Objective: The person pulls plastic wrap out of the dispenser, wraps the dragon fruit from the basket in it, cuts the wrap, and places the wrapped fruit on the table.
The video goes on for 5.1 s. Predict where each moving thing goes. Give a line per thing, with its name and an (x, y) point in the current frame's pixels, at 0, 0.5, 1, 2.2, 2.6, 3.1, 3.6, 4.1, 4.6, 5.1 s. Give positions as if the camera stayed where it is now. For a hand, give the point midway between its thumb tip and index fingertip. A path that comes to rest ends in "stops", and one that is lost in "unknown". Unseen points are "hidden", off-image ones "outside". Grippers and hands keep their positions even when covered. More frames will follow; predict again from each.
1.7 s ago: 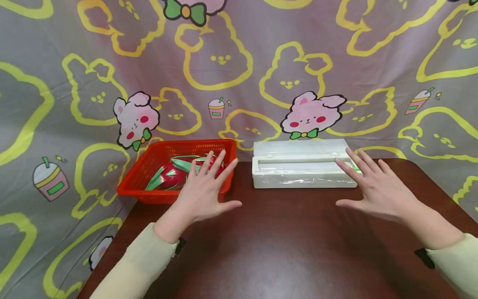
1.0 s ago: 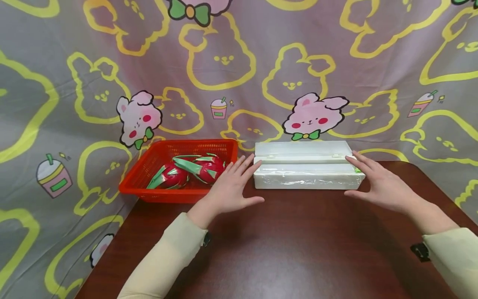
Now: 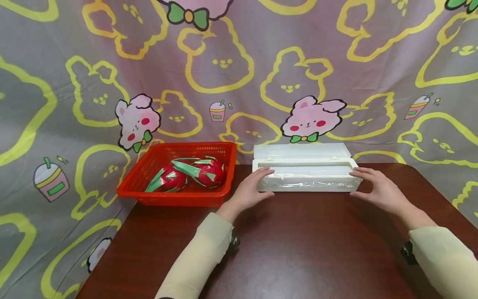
clear plastic wrap sheet: (307, 181) (308, 181) (308, 179) (307, 171) (308, 168) (308, 165) (307, 161) (308, 156) (308, 152) (310, 147)
left hand: (274, 183) (268, 182) (269, 180) (267, 167) (267, 162) (266, 156) (265, 149) (266, 142) (266, 135) (266, 127)
right hand: (352, 186) (354, 185) (354, 182) (353, 165) (353, 161) (355, 157) (355, 148) (357, 140) (360, 131) (365, 120)

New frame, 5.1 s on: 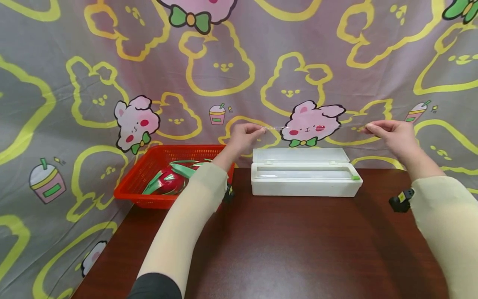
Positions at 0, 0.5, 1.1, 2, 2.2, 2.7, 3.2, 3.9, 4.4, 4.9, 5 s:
clear plastic wrap sheet: (310, 151) (311, 147) (314, 142) (316, 134) (316, 132) (318, 128) (319, 126) (321, 121) (324, 119) (326, 130) (326, 135)
left hand: (266, 131) (266, 122) (267, 110) (269, 97) (268, 94) (268, 86) (269, 81) (270, 73) (271, 71) (271, 90) (272, 97)
right hand: (364, 126) (371, 118) (378, 105) (387, 90) (389, 86) (398, 77) (404, 72) (416, 61) (426, 55) (434, 74) (435, 81)

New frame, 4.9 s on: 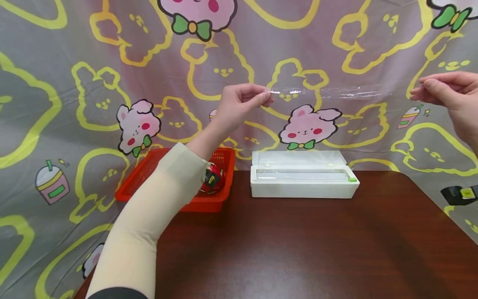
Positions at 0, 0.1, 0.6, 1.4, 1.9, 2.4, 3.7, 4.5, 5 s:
clear plastic wrap sheet: (323, 133) (323, 137) (325, 160) (322, 198) (320, 217) (317, 231) (314, 237) stops
left hand: (270, 95) (271, 101) (272, 139) (274, 200) (276, 241) (271, 270) (266, 286) (267, 291) (266, 292)
right hand: (423, 79) (424, 86) (413, 127) (395, 190) (395, 228) (397, 266) (385, 294) (384, 293) (384, 287)

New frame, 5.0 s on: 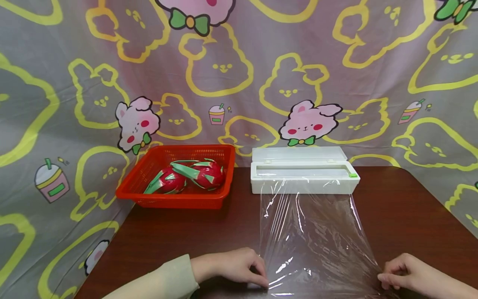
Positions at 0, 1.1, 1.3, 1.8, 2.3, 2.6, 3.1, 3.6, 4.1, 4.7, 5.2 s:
left hand: (267, 288) (264, 283) (260, 274) (241, 233) (219, 184) (211, 168) (205, 158) (206, 164) (208, 167) (208, 168) (207, 172)
right hand: (385, 283) (356, 251) stops

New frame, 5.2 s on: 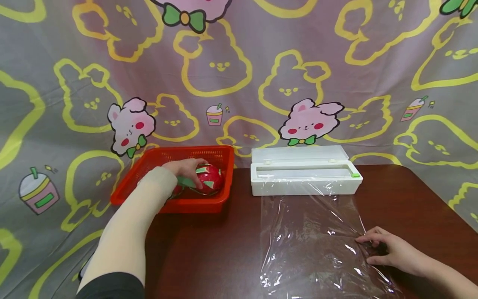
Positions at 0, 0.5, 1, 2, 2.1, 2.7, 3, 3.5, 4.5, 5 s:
red dragon fruit with green tips: (205, 179) (205, 178) (206, 179) (202, 158) (203, 156) (225, 161) (252, 174) (284, 193) (324, 219) (325, 231)
left hand: (205, 175) (207, 176) (211, 179) (204, 157) (205, 154) (227, 160) (254, 173) (284, 193) (326, 219) (328, 230)

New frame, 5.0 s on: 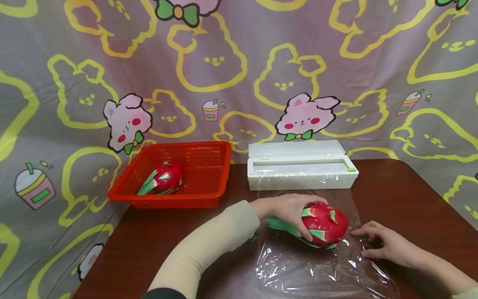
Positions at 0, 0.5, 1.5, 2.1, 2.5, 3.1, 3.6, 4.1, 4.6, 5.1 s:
clear plastic wrap sheet: (311, 238) (311, 238) (311, 238) (311, 238) (311, 238) (311, 234) (311, 233) (311, 230) (311, 222) (310, 213)
red dragon fruit with green tips: (319, 225) (314, 225) (306, 211) stops
left hand: (322, 224) (319, 223) (300, 211) (272, 241) (269, 280) (268, 282) (267, 275) (267, 265) (268, 243) (272, 222)
right hand: (357, 246) (356, 246) (363, 247) (376, 265) (383, 283) (383, 289) (382, 279) (383, 259) (379, 237) (369, 211)

